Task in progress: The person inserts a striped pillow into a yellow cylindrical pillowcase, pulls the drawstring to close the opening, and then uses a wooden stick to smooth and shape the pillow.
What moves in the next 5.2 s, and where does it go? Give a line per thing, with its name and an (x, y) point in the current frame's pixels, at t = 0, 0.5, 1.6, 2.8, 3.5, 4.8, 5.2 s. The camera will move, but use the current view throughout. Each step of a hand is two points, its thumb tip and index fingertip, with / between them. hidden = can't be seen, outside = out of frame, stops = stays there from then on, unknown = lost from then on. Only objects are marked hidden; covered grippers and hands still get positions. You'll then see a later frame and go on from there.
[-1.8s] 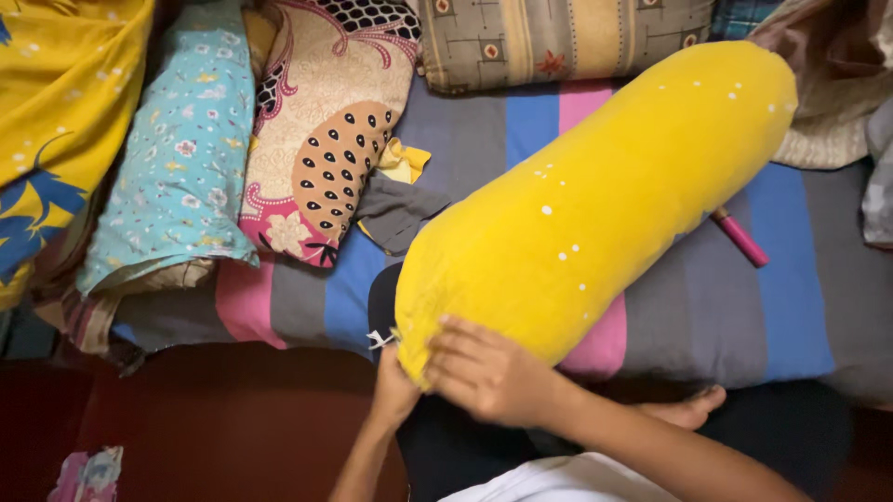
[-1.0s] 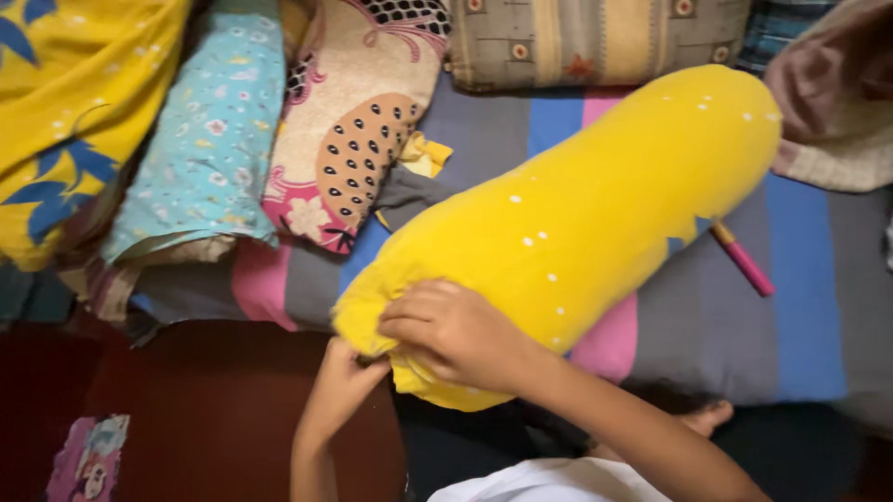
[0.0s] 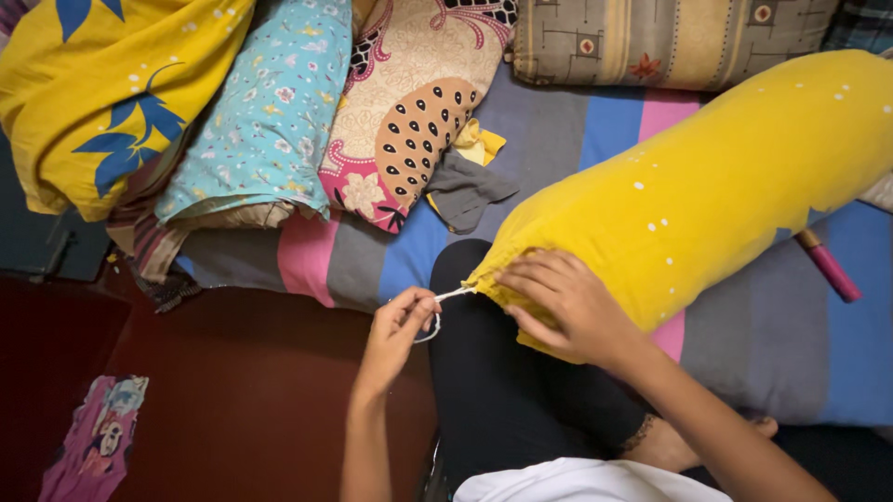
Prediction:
yellow cylindrical pillow with drawstring cover: (691, 195) (667, 227) (670, 216) (607, 222) (597, 227) (810, 217) (722, 220)
left hand: (429, 300)/(439, 307) (375, 247)/(387, 252) (486, 280)/(483, 268) (408, 269)/(400, 257) (430, 308)/(429, 294) (696, 349)/(689, 333) (540, 346)/(536, 343)
right hand: (512, 315)/(498, 279) (438, 295)/(453, 293) (469, 277)/(461, 267) (376, 217)/(369, 209) (429, 204)/(422, 210) (773, 292)/(769, 280) (584, 297)/(596, 280)

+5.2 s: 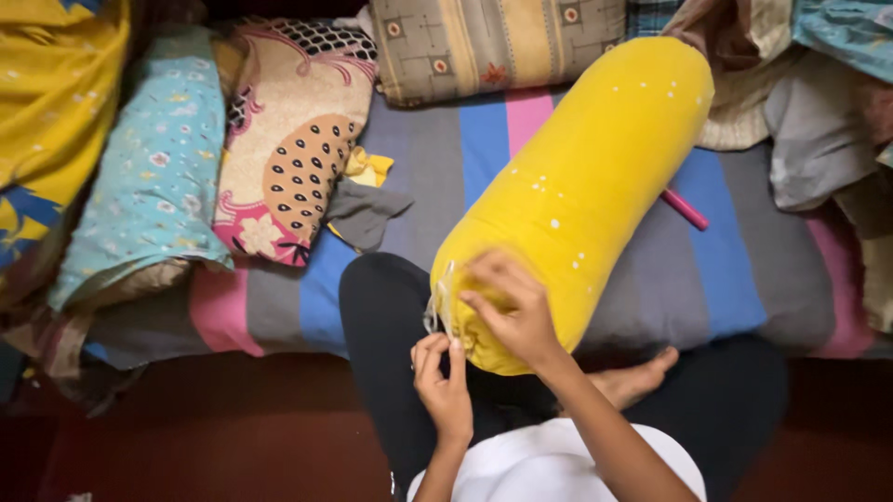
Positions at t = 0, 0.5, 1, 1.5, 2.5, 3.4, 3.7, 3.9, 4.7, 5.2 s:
yellow cylindrical pillow with drawstring cover: (575, 195) (559, 236) (483, 205) (473, 204) (480, 199) (493, 203) (484, 209) (482, 204) (483, 206) (491, 201)
left hand: (462, 345)/(459, 344) (566, 430)/(566, 422) (603, 361)/(603, 358) (620, 432)/(627, 419) (610, 365)/(614, 365) (616, 396)/(622, 381) (624, 392)/(624, 384) (624, 395)/(625, 387) (625, 390)/(625, 385) (583, 366)/(589, 356)
right hand: (481, 289)/(488, 271) (589, 230)/(600, 198) (640, 270)/(636, 267) (617, 358)/(593, 359) (632, 385)/(628, 375) (722, 415)/(718, 368) (648, 380)/(639, 360) (640, 379)/(624, 374) (703, 389)/(739, 355) (681, 340)/(679, 334)

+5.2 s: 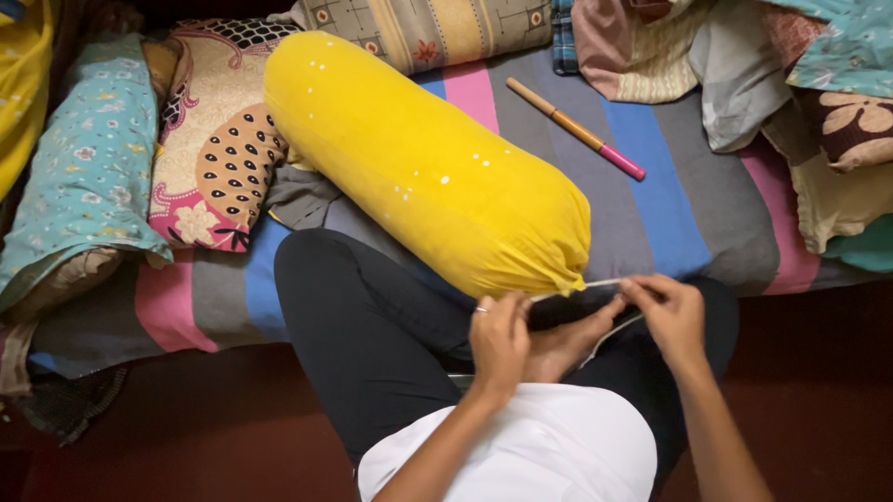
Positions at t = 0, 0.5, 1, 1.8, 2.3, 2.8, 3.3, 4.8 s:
left hand: (523, 311)/(529, 301) (544, 318)/(540, 306) (517, 293)/(525, 281) (537, 291)/(549, 292) (544, 306)/(551, 297) (548, 308)/(556, 290) (561, 313)/(559, 303) (536, 313)/(545, 291)
right hand: (620, 286)/(620, 283) (602, 292)/(597, 288) (588, 262)/(592, 264) (574, 295)/(581, 300) (565, 304)/(562, 297) (560, 287)/(556, 288) (583, 250)/(583, 213) (553, 324)/(545, 318)

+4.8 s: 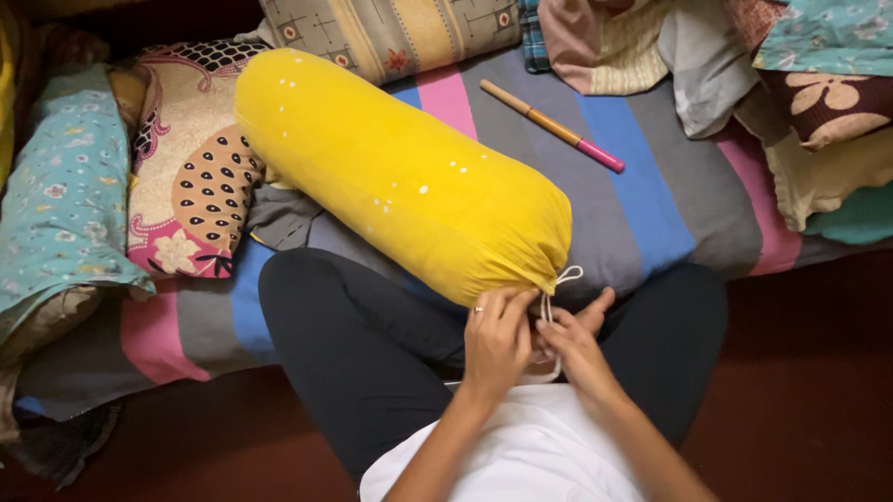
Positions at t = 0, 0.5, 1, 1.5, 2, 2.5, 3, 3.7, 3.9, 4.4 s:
yellow cylindrical pillow with drawstring cover: (405, 179) (399, 171) (373, 174) (362, 163) (354, 156) (325, 146) (321, 150) (311, 147) (325, 152) (331, 156)
left hand: (525, 312)/(532, 290) (535, 259)/(539, 244) (456, 247)/(452, 235) (456, 226)/(450, 214) (424, 211)/(410, 195) (345, 185)/(319, 174) (350, 184)/(324, 172) (359, 186)/(333, 172) (360, 185)/(335, 170) (372, 194)/(346, 181)
right hand: (545, 321)/(538, 315) (704, 275)/(685, 285) (520, 202)/(522, 189) (524, 209)/(514, 183) (487, 178)/(493, 159) (401, 146)/(404, 123) (370, 181)/(363, 164) (385, 178)/(367, 140) (385, 185)/(367, 163) (403, 195)/(400, 177)

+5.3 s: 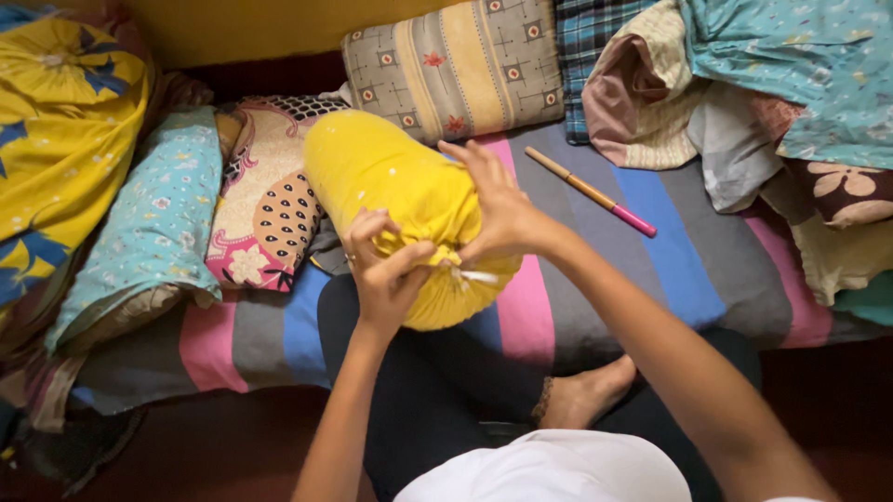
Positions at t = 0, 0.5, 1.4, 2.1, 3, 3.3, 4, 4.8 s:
yellow cylindrical pillow with drawstring cover: (405, 206) (407, 209) (415, 204) (414, 204) (496, 208) (471, 244) (484, 268) (447, 190)
wooden stick with pink handle: (590, 191) (590, 191) (590, 191) (590, 191) (590, 191) (590, 191) (590, 191) (585, 120)
left hand: (432, 265)/(424, 249) (424, 254)/(406, 243) (444, 254)/(425, 244) (436, 267)/(425, 252) (356, 187)/(348, 186) (307, 174)/(306, 173) (283, 252)/(296, 256) (288, 213)/(299, 198)
right hand: (444, 263)/(445, 148) (464, 252)/(474, 199) (467, 271)/(465, 252) (463, 267)/(482, 211) (645, 266)/(656, 236) (655, 294)/(649, 258) (645, 233)/(658, 234) (604, 195)/(605, 217)

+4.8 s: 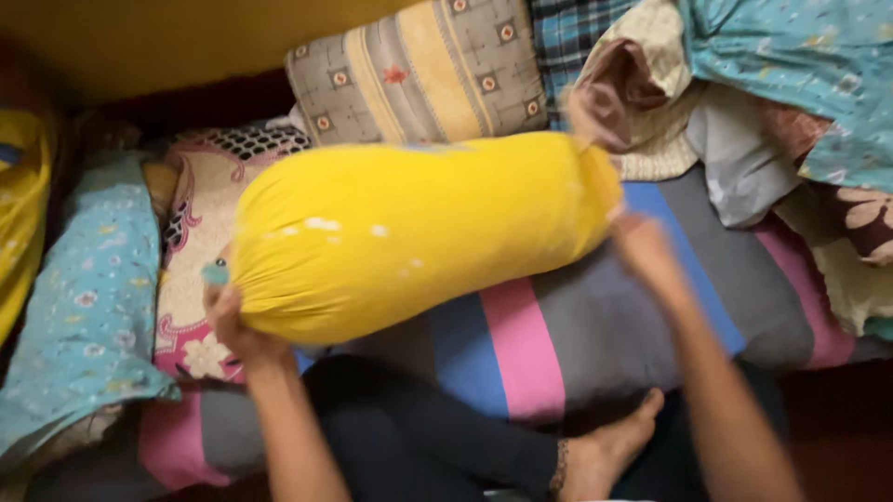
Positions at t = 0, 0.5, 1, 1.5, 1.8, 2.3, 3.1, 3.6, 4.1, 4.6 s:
yellow cylindrical pillow with drawstring cover: (426, 230) (479, 260) (491, 243) (492, 240) (490, 231) (491, 248) (491, 246) (495, 245) (496, 249) (496, 242)
wooden stick with pink handle: (597, 174) (581, 233) (620, 239) (663, 210) (696, 186) (720, 263) (601, 232) (561, 241) (558, 252) (622, 197)
left hand: (234, 302)/(246, 273) (294, 236)/(272, 233) (388, 219)/(374, 200) (381, 223)/(371, 204) (377, 217)/(367, 205) (390, 211)/(373, 192) (387, 212)/(378, 193) (391, 213)/(382, 194) stops
right hand: (616, 217)/(617, 241) (594, 285)/(597, 299) (635, 274)/(648, 277) (652, 269)/(656, 271) (693, 244)/(694, 252) (691, 267)/(706, 236) (601, 276)/(614, 250) (559, 292)/(571, 260) (557, 283)/(560, 252) (584, 269)/(628, 230)

